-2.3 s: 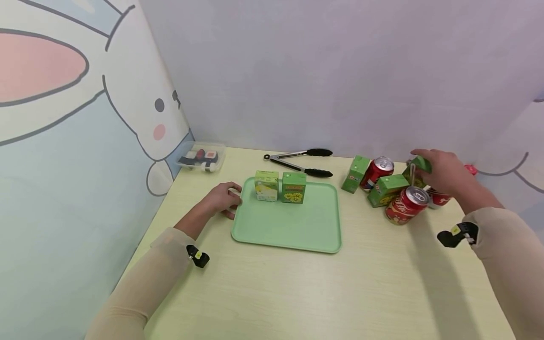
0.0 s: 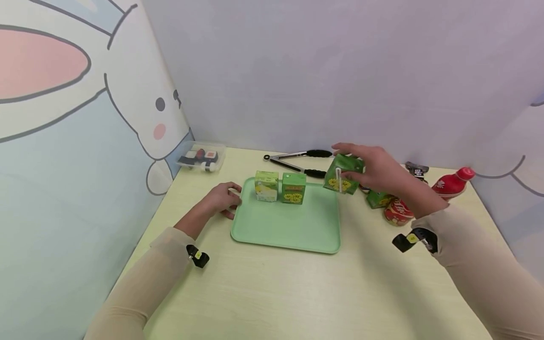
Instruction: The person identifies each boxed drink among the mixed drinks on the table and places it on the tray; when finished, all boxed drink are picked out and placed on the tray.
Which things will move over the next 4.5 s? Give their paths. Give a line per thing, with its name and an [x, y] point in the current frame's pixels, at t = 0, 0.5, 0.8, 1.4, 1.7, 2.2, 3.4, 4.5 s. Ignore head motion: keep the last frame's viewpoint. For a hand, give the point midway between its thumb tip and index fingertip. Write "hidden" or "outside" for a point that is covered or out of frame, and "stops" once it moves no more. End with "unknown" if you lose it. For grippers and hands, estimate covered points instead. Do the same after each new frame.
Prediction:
green drink carton: [343, 175] [328, 184] [326, 188] [321, 191] stops
green drink carton: [357, 169] [357, 169] [357, 169] [357, 169] [357, 169] [357, 169] [357, 169] [344, 178]
right hand: [340, 163] [325, 175] [321, 179] [316, 183] [316, 183] [320, 181] [352, 172] [353, 174]

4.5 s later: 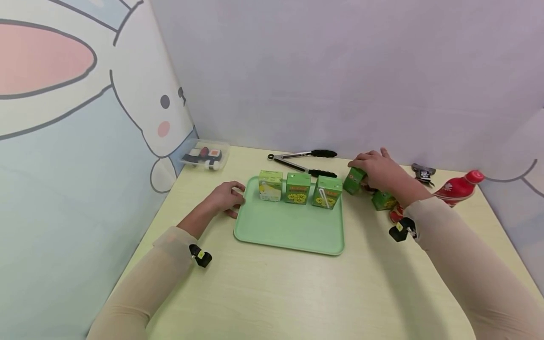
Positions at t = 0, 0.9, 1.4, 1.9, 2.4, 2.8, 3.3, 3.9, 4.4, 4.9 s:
green drink carton: [354, 180] [355, 165] [357, 158] [353, 156] [344, 159] [328, 163] [296, 187] [270, 204] stops
right hand: [359, 175] [357, 157] [357, 149] [350, 146] [338, 147] [321, 154] [286, 178] [260, 200] stops

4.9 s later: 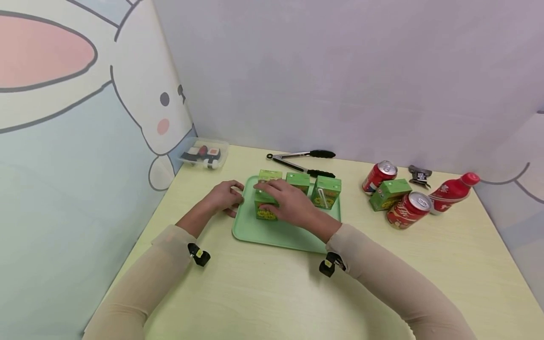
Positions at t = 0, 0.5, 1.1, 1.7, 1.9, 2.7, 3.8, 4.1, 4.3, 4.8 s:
green drink carton: [390, 195] [390, 195] [390, 195] [390, 195] [390, 195] [390, 195] [401, 197] [402, 198] [400, 197] [397, 197]
right hand: [256, 200] [259, 199] [285, 190] [336, 174] [350, 175] [389, 185] [391, 190] stops

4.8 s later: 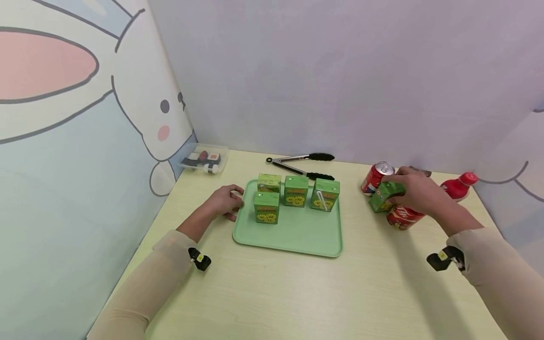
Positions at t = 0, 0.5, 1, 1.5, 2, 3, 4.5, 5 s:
green drink carton: [386, 196] [386, 196] [387, 191] [382, 182] [370, 176] [326, 184] [292, 210] [290, 209]
right hand: [391, 194] [389, 192] [389, 183] [383, 174] [371, 158] [322, 174] [288, 207] [287, 207]

